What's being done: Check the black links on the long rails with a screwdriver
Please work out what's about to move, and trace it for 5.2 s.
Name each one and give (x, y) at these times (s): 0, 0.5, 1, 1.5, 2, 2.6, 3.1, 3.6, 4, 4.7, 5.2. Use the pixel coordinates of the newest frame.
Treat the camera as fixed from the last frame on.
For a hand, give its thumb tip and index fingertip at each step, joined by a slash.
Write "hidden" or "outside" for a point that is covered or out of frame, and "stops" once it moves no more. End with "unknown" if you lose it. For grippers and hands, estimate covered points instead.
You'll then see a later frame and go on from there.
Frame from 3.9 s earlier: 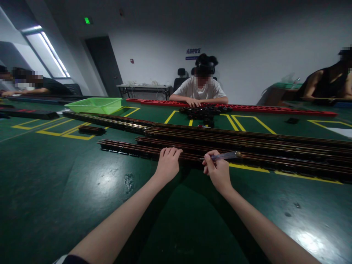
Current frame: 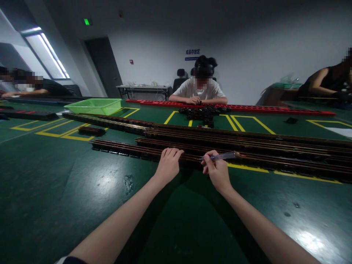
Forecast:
clear-handled screwdriver: (221, 157) (221, 157) (223, 156) (228, 155) (235, 156) (215, 166) (202, 174) (201, 172) (200, 171) (201, 172) (204, 173)
long rail with black links: (149, 153) (149, 154) (149, 153) (149, 153) (148, 153) (153, 153) (157, 154) (161, 154) (167, 156) (176, 159) (189, 161)
left hand: (174, 159)/(184, 152) (174, 159)/(183, 153) (174, 159)/(184, 153) (176, 158)/(184, 153) (176, 158)/(183, 151) (181, 158)/(182, 151) (185, 162)/(183, 154) (179, 161)/(184, 154) stops
right hand: (204, 154)/(204, 160) (204, 154)/(204, 160) (207, 153)/(206, 159) (212, 151)/(211, 159) (219, 152)/(217, 159) (205, 156)/(201, 155) (193, 164)/(198, 163) (191, 164)/(200, 161) (198, 164)/(200, 159) (197, 164)/(198, 161) (206, 164)/(200, 162)

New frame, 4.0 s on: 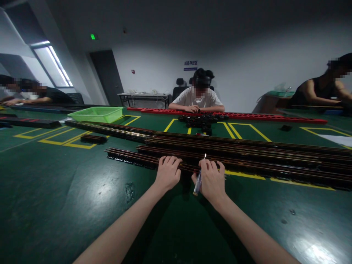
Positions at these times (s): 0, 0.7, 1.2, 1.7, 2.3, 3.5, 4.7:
clear-handled screwdriver: (199, 179) (200, 180) (202, 181) (201, 180) (201, 181) (202, 181) (211, 177)
long rail with black links: (167, 164) (175, 167) (188, 169) (188, 169) (206, 172) (228, 177) (238, 177)
left hand: (177, 168)/(182, 162) (176, 167)/(182, 162) (176, 167)/(181, 161) (176, 167)/(181, 162) (176, 167)/(181, 161) (176, 167)/(181, 160) (168, 162)/(174, 158)
right hand: (196, 172)/(198, 167) (196, 172)/(197, 168) (204, 172)/(198, 170) (200, 172)/(198, 169) (201, 173)/(198, 170) (203, 172)/(198, 169) (209, 169)/(206, 164)

